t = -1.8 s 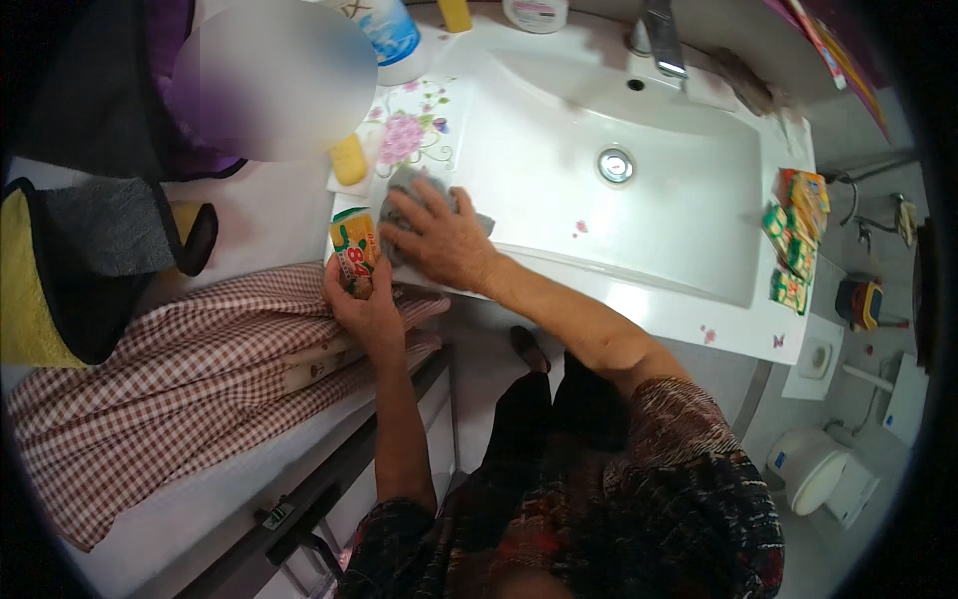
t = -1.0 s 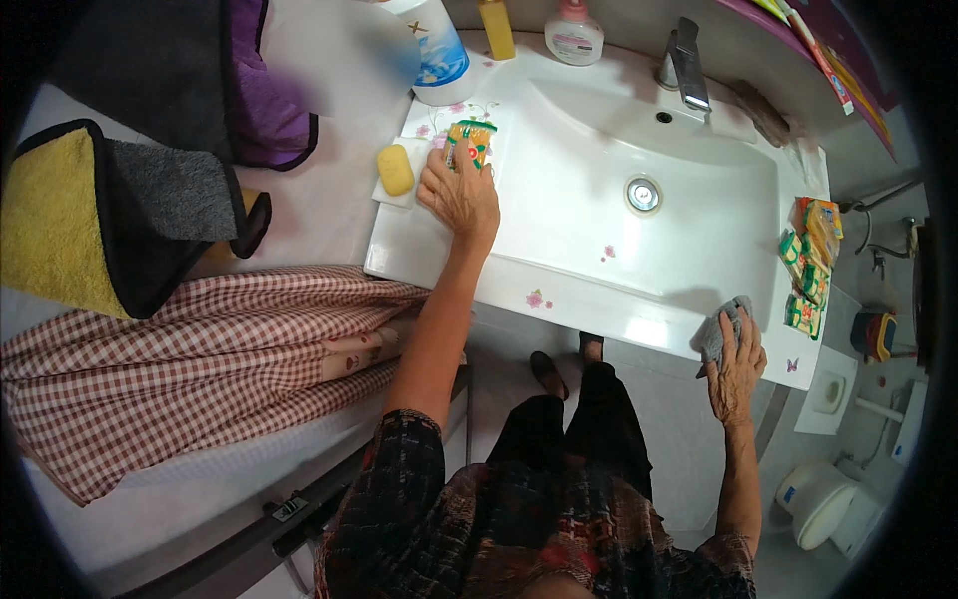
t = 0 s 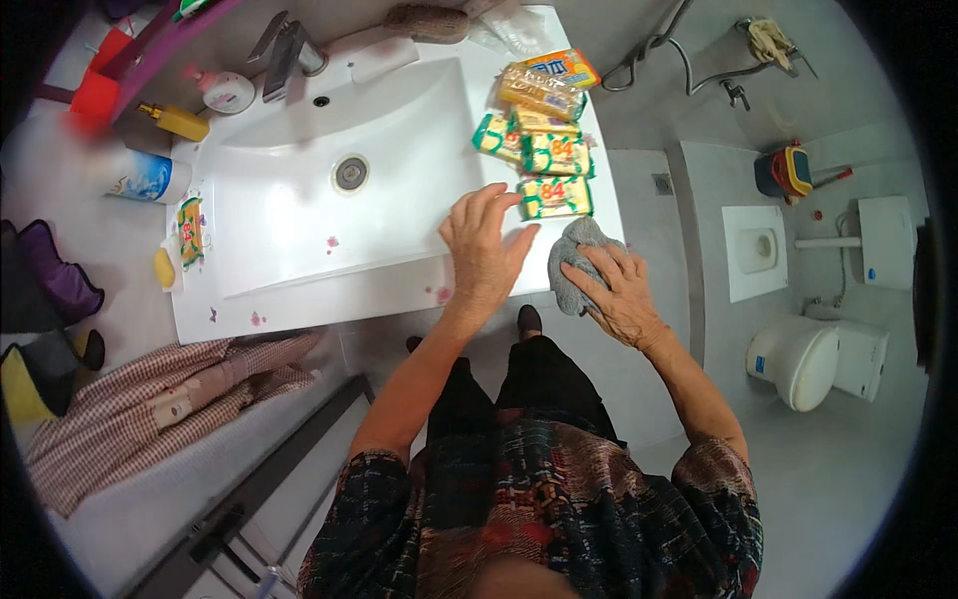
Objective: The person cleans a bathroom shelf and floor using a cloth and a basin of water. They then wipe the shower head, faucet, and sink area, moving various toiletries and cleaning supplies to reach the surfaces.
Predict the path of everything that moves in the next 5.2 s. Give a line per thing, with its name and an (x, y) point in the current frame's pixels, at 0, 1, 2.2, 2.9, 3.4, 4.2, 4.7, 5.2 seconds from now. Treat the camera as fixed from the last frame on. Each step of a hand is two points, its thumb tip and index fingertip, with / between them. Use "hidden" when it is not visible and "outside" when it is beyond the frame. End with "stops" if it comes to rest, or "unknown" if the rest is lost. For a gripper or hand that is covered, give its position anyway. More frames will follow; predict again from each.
gray cleaning cloth: (581, 262) (605, 198) (680, 159) (676, 105) (713, 169) (660, 172) (673, 159) (676, 118)
yellow and green soap packet: (555, 196) (568, 222) hidden (662, 131) (665, 173) (526, 240) (542, 254) (542, 254)
yellow and green soap packet: (555, 154) (555, 154) (555, 154) (555, 154) (555, 154) (555, 154) (533, 157) (597, 163)
left hand: (533, 233)/(517, 200) (576, 247)/(542, 216) (636, 176)/(636, 150) (654, 132)/(617, 134) (645, 184)/(644, 157) (533, 227)/(492, 255) (541, 149)/(497, 174) (571, 172)/(565, 137)
right hand: (590, 307)/(566, 271) (599, 208)/(606, 172) (681, 210)/(690, 166) (678, 89)/(652, 94) (725, 175)/(704, 162) (667, 164)/(645, 156) (683, 154)/(662, 145) (694, 127)/(664, 85)

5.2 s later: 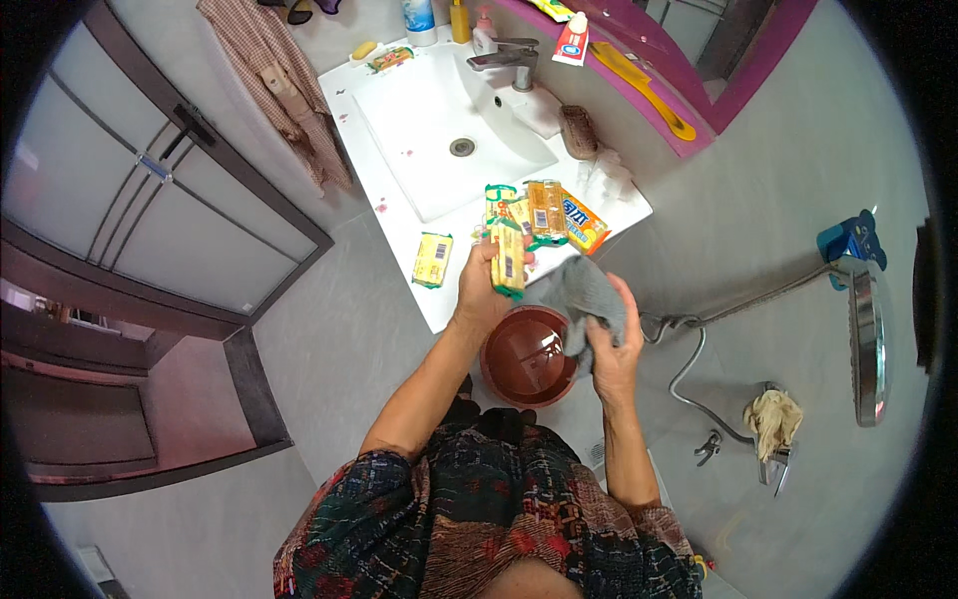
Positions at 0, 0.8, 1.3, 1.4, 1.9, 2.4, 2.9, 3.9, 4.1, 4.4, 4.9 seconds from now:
gray cleaning cloth: (584, 302) (512, 322) (603, 262) (594, 266) (558, 319) (535, 325) (602, 279) (475, 281) (468, 283) (478, 285) (459, 279)
yellow and green soap packet: (507, 256) (523, 267) (546, 286) (553, 286) (527, 278) (510, 261) (494, 255) (489, 246) stops
red toothpaste tube: (572, 40) (572, 40) (572, 40) (572, 40) (572, 40) (572, 40) (572, 40) (577, 31) (580, 30) (589, 34) (573, 17)
left hand: (489, 239)/(518, 231) (498, 248)/(537, 244) (535, 259)/(552, 237) (534, 255)/(550, 241) (510, 246)/(516, 239) (519, 252)/(503, 244) (508, 265)/(487, 227) (457, 243)/(463, 227) (447, 247)/(453, 233) (459, 250)/(465, 235) (439, 240)/(443, 230)
right hand: (588, 324)/(607, 280) (519, 339)/(517, 296) (597, 250)/(604, 236) (589, 251)/(584, 240) (553, 312)/(548, 296) (528, 327)/(531, 305) (596, 283)/(606, 257) (569, 66)/(566, 46) (581, 57)/(579, 43) (607, 62)/(603, 48) (592, 37)/(584, 29)

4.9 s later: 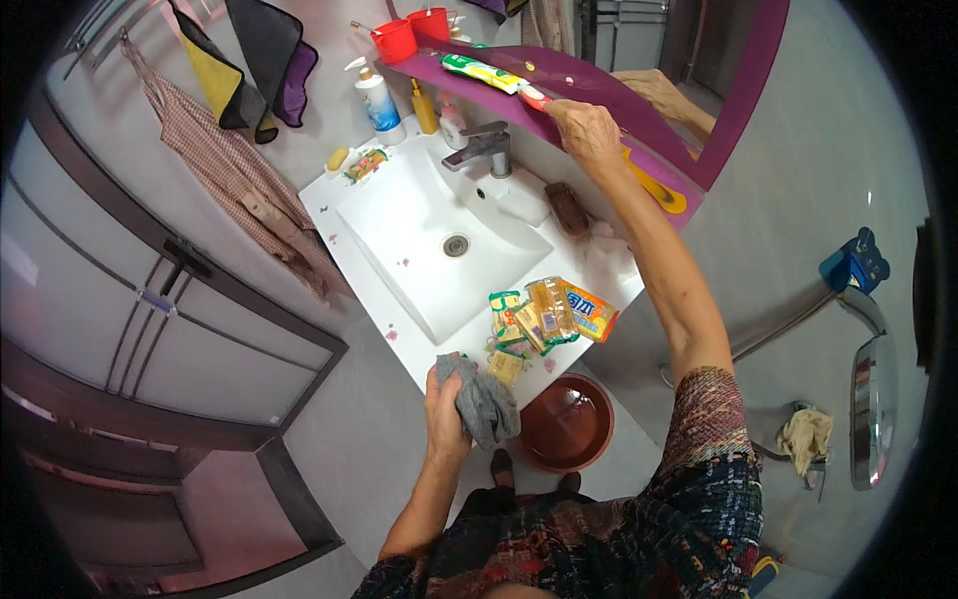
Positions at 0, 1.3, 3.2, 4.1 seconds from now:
gray cleaning cloth: (482, 401) (487, 411) (431, 412) (422, 427)
red toothpaste tube: (537, 100) (509, 96) (500, 91) (509, 83)
yellow comb: (641, 175) (616, 166) (408, 363) (397, 376)
left hand: (455, 371)/(457, 355) (462, 381)/(466, 364) (408, 371)/(421, 356) (393, 387)/(407, 375)
right hand: (560, 115)/(550, 108) (633, 196)/(639, 187) (499, 130)/(495, 123) (534, 103)/(536, 104)

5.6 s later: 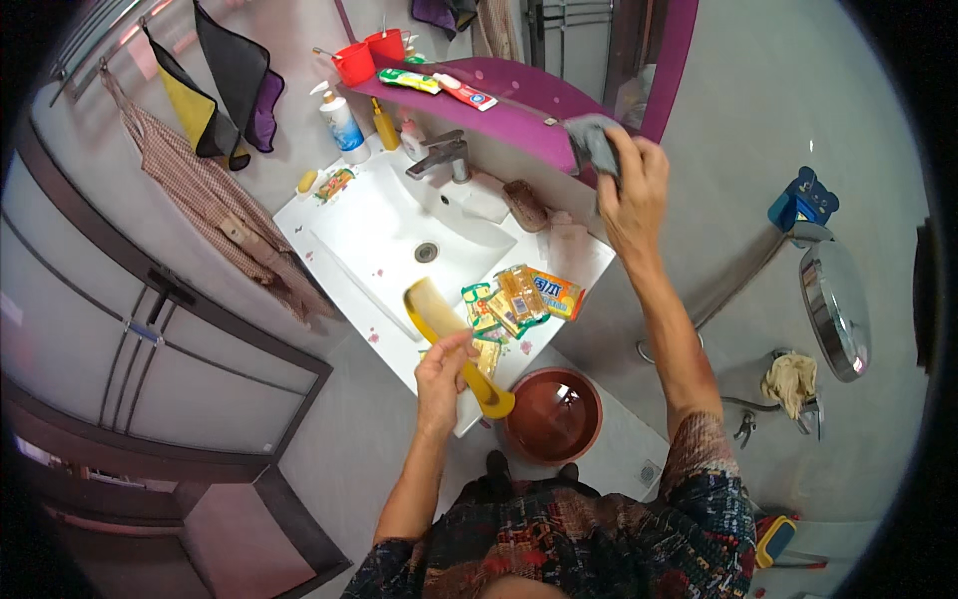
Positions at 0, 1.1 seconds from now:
gray cleaning cloth: (593, 145) (653, 189)
yellow comb: (457, 347) (421, 362)
left hand: (464, 349)/(468, 334) (426, 367)/(407, 340)
right hand: (611, 177)/(607, 137) (654, 203)/(650, 187)

